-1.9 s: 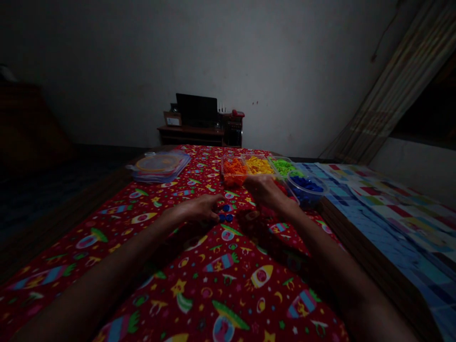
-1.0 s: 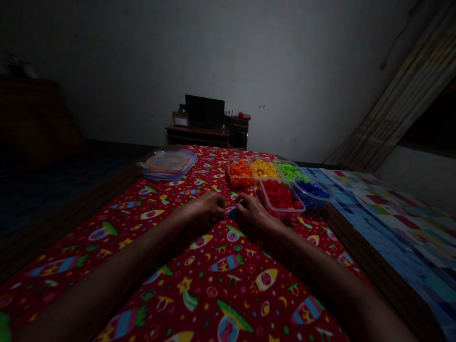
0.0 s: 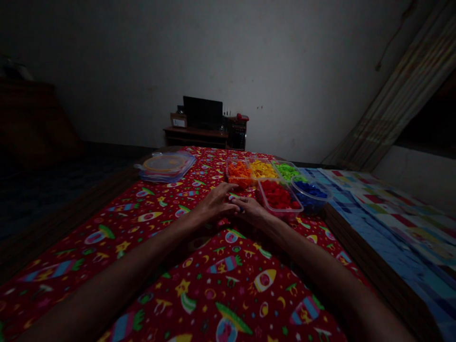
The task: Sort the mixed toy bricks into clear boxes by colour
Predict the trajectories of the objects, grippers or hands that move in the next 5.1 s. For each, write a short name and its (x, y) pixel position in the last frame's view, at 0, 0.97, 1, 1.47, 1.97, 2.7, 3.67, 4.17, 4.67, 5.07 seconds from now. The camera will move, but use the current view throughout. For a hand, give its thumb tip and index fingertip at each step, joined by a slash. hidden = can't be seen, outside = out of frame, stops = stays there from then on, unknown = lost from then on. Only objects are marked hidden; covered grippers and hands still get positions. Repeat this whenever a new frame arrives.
left hand: (236, 204)/(238, 188) (222, 202)/(226, 203) (222, 202)/(226, 203) (221, 202)/(226, 203) stops
right hand: (230, 199)/(232, 205) (297, 179)/(301, 192) (296, 180)/(302, 193) (292, 175)/(287, 177) unknown

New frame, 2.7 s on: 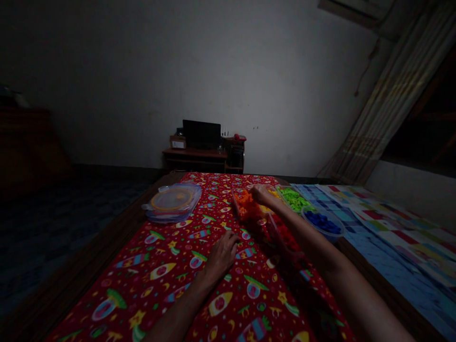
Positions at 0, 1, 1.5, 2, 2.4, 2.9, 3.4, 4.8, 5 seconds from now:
right hand: (254, 196)/(250, 198) (246, 187)/(247, 188) (246, 193)/(246, 192) (256, 203)/(253, 204) (248, 196)/(246, 195) (244, 200)/(242, 202) (251, 192)/(250, 196) (243, 194)/(243, 189) (246, 197)/(245, 194)

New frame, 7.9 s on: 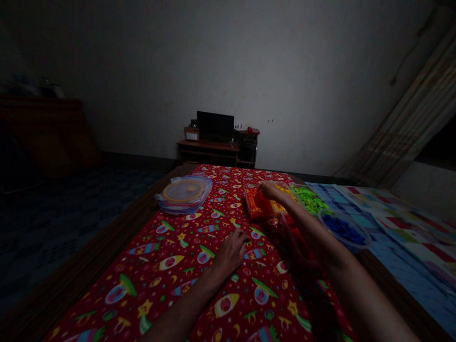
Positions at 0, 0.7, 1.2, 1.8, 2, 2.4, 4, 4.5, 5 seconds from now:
clear box of orange bricks: (258, 203) (258, 203) (258, 203) (258, 203) (258, 203) (258, 203) (250, 202) (248, 202) (251, 197)
clear rectangular lid: (185, 189) (185, 189) (185, 188) (235, 162) (257, 180) (263, 199) (251, 196) (249, 196) (252, 192)
left hand: (243, 244)/(250, 241) (219, 215)/(225, 211) (193, 207)/(201, 200) (217, 185)/(212, 188) (243, 199)/(237, 203) (253, 204)/(251, 214) (240, 198)/(237, 204) (240, 189)/(241, 191) unknown
right hand: (257, 190)/(257, 189) (277, 187)/(265, 185) (301, 242)/(284, 239) (277, 227)/(267, 222) (273, 208)/(264, 208) (280, 201)/(277, 205) unknown

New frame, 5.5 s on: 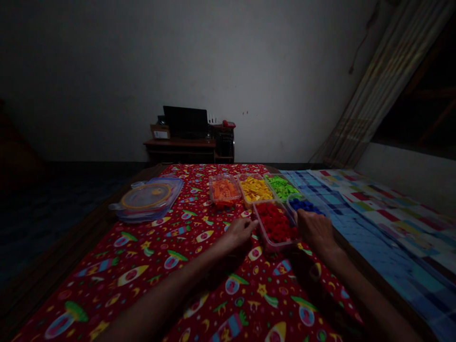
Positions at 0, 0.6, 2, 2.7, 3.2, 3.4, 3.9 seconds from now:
clear box of red bricks: (274, 226) (271, 234) stops
round yellow-rimmed lid: (145, 197) (145, 197) (148, 197) (221, 185) (311, 202) (311, 205) (315, 192)
left hand: (257, 222)/(249, 234) (257, 233)/(247, 246) (150, 208)/(154, 208) (201, 196)/(213, 193) (293, 207)/(293, 210) (295, 209)/(294, 212) (294, 192)/(298, 194)
right hand: (294, 215)/(298, 221) (296, 237)/(295, 243) (278, 239)/(267, 234) (291, 206)/(280, 200) (330, 202)/(326, 196) (331, 203)/(325, 197) (335, 200)/(329, 194)

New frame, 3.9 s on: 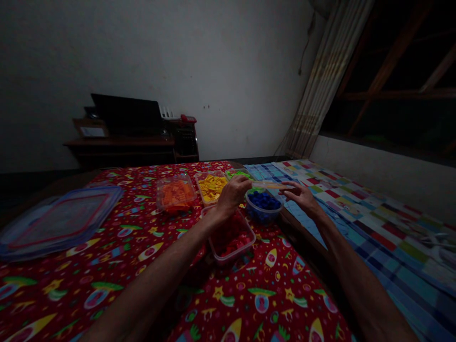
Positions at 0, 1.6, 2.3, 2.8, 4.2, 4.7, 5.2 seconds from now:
round yellow-rimmed lid: (265, 185) (261, 203) stops
pink-rimmed rectangular lid: (63, 219) (63, 219) (63, 217) (54, 201) (221, 234) (221, 232) (225, 231)
left hand: (249, 187)/(253, 189) (241, 194)/(241, 197) (87, 240)/(76, 241) (37, 212)/(28, 209) (218, 266)/(221, 291) (209, 238)/(214, 238) (212, 231)/(214, 240)

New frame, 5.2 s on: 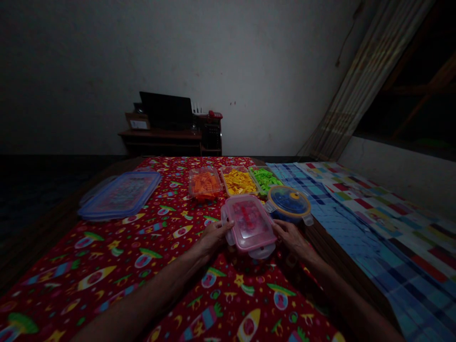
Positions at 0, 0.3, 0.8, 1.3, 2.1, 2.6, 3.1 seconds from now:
blue-rimmed rectangular lid: (124, 194) (124, 194) (124, 194) (124, 194) (119, 193) (142, 173) (182, 141)
left hand: (236, 221)/(237, 230) (235, 218)/(235, 218) (235, 216)/(233, 217) (236, 216)/(235, 217) (140, 211)/(137, 210) unknown
right hand: (271, 223)/(265, 227) (270, 223)/(265, 231) (270, 223)/(265, 229) (270, 223)/(267, 231) (280, 226)/(273, 221) (281, 218)/(272, 212) (240, 172)/(233, 176)

